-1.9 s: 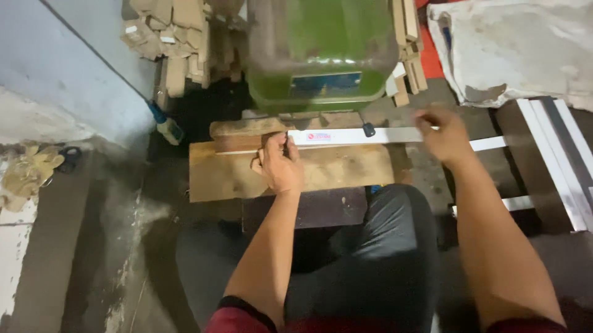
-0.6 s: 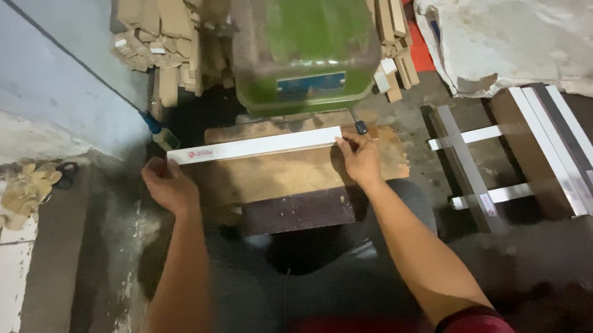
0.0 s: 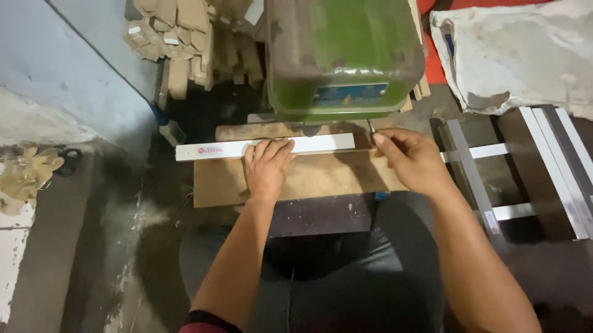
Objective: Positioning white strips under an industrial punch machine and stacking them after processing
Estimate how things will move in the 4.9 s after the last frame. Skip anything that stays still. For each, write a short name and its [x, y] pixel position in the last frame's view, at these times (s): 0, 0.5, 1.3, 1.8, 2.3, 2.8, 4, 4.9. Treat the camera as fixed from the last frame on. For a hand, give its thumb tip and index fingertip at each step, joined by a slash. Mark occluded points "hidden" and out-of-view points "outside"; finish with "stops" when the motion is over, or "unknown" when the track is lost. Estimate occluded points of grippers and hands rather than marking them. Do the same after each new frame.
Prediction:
white strip with red logo: [265, 146] [265, 144] [264, 145] [264, 145] [265, 144] [267, 143] [233, 147] [230, 148]
machine lever with black knobs: [374, 135] [403, 116] [395, 118] [395, 118] [398, 112] [378, 135] stops
left hand: [296, 155]/[294, 144] [293, 152]/[294, 142] [295, 153]/[288, 139] [296, 152]/[288, 138] [295, 152]/[290, 140] [293, 151]/[291, 140] [157, 158]/[135, 156] [283, 159]/[280, 144]
right hand: [377, 137]/[372, 142] [372, 71]/[369, 56] [396, 139]/[398, 118] [396, 140]/[400, 117] [404, 119]/[403, 106] [402, 43]/[406, 18] [320, 148]/[319, 144] [388, 142]/[377, 151]

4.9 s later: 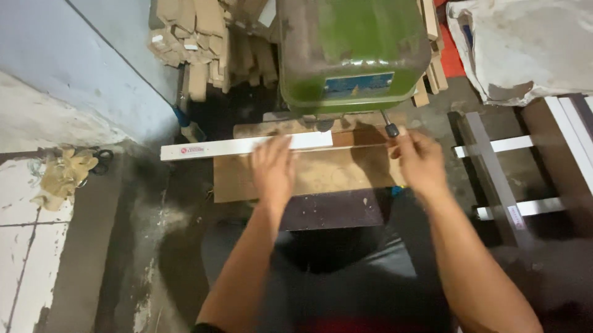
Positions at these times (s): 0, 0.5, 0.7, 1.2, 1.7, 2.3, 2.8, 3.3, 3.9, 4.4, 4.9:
white strip with red logo: [246, 146] [246, 146] [245, 146] [244, 146] [245, 146] [244, 147] [245, 147] [245, 145] [248, 146] [340, 149] [367, 137]
machine lever with black knobs: [391, 129] [391, 119] [386, 119] [371, 118] [406, 110] [406, 110] [378, 129] [392, 126] stops
left hand: [298, 155]/[294, 141] [311, 161]/[312, 145] [309, 160]/[312, 143] [309, 162]/[312, 144] [311, 163]/[315, 151] [310, 163]/[313, 144] [310, 165]/[313, 144] [308, 164]/[314, 145] [180, 152]/[161, 151] [277, 161]/[266, 150] [306, 144]/[302, 133]
right hand: [401, 135]/[390, 144] [366, 100]/[364, 109] [371, 39]/[367, 42] [418, 93]/[415, 73] [408, 126]/[411, 111] [409, 121]/[409, 108] [415, 46]/[421, 39] [382, 128]/[390, 132] [338, 144]/[333, 142] [433, 135]/[435, 142] [462, 121]/[464, 130]

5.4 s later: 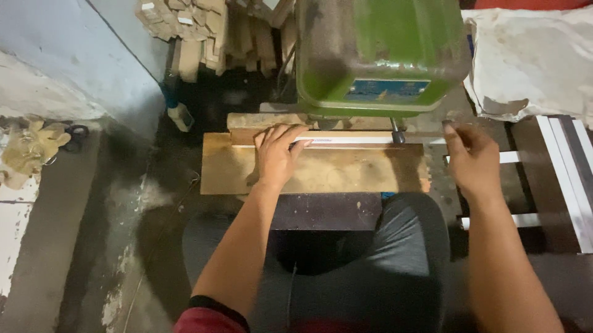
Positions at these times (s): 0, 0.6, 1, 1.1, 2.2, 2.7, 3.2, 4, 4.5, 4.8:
white strip with red logo: [369, 139] [369, 137] [369, 137] [370, 137] [258, 133] [261, 133] [261, 133] [260, 133] [275, 165] [395, 232]
machine lever with black knobs: [397, 134] [403, 123] [403, 123] [400, 132] [400, 132] [400, 132] [388, 128] [404, 137] stops
left hand: [309, 141]/[307, 128] [305, 142]/[307, 129] [305, 142]/[308, 129] [306, 141]/[308, 128] [308, 146]/[305, 124] [313, 140]/[314, 128] [313, 139]/[315, 130] [312, 140]/[314, 128] [301, 180]/[298, 169] [457, 288]/[484, 267]
right hand: [448, 130]/[444, 133] [385, 119]/[398, 134] [396, 130]/[406, 139] [419, 136]/[408, 139] [340, 142]/[345, 129] [349, 140]/[358, 133] [388, 129]/[388, 123] [442, 159]/[425, 158] [504, 275]/[495, 260] outside/[545, 301]

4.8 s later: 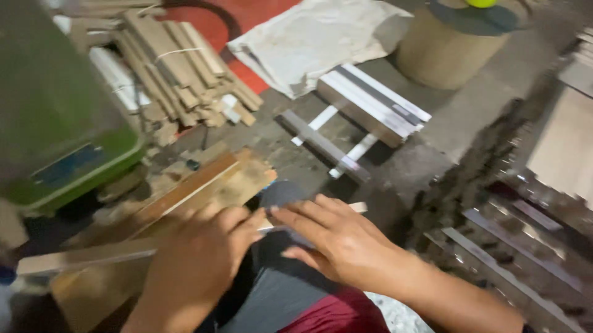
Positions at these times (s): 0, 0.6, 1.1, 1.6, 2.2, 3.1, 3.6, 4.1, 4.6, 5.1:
white strip with red logo: [193, 239] outside outside outside [538, 131] hidden hidden hidden hidden hidden
gray strip with label: [326, 146] [326, 146] [326, 146] [326, 146] [326, 146] [319, 122] [305, 160] [186, 196] [167, 202] [165, 202]
left hand: [258, 241]/[263, 214] [461, 174]/[489, 137] [537, 225]/[576, 191] [538, 220]/[577, 190] [360, 168]/[358, 157] [338, 172]/[328, 164] [242, 203]/[237, 192] [91, 262]/[87, 265] [79, 263]/[67, 265] [85, 265]/[68, 268]
right hand: [283, 254]/[272, 211] outside outside outside [356, 201]/[357, 194] [336, 170]/[344, 167] [316, 152]/[313, 155] [249, 152]/[256, 149] [237, 157]/[241, 154] [239, 157]/[238, 154]

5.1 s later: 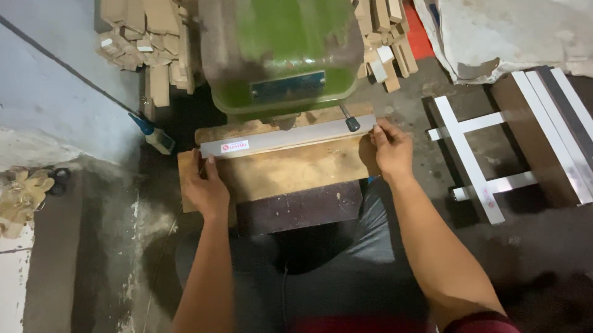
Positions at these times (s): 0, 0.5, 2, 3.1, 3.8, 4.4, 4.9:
gray strip with label: [289, 136] [288, 136] [280, 139] [280, 138] [279, 139] [288, 136] [318, 135]
machine lever with black knobs: [351, 121] [351, 121] [338, 125] [358, 106] [354, 120] [364, 115] [364, 115]
left hand: [211, 159]/[198, 153] [211, 160]/[197, 153] [273, 148]/[273, 139] [273, 149]/[272, 140] [270, 147]/[271, 141] [208, 151]/[187, 146] [232, 155]/[232, 153]
right hand: [378, 128]/[377, 123] [378, 129]/[377, 126] [352, 23]/[350, 1] [361, 118]/[361, 102] [376, 5]/[378, 19] [383, 123]/[387, 118] [408, 119]/[404, 121]

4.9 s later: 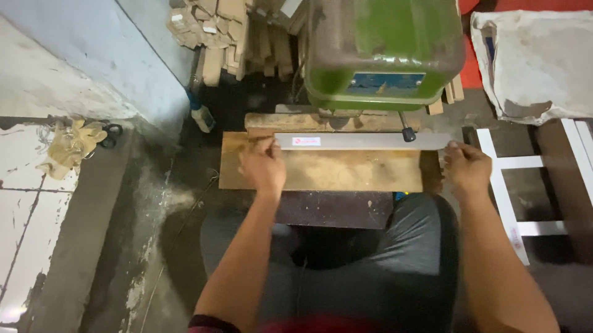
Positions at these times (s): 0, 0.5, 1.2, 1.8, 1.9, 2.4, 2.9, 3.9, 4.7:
gray strip with label: [364, 142] [373, 138] stops
machine lever with black knobs: [408, 132] [408, 132] [401, 131] [422, 126] [412, 131] [427, 116] [426, 115] [392, 132] [400, 131]
left hand: [275, 145]/[275, 142] [286, 136]/[286, 135] [322, 151]/[318, 135] [316, 151]/[317, 135] [315, 151]/[317, 135] [319, 153]/[322, 136] [319, 155]/[324, 137] [319, 157]/[322, 138] [280, 138]/[276, 131]
right hand: [452, 143]/[448, 145] [456, 143]/[455, 143] [403, 136]/[402, 144] [401, 84]/[397, 81] [415, 73]/[411, 66] [430, 132]/[434, 114] [426, 133]/[433, 114] [455, 66]/[449, 58] [462, 142]/[468, 144]

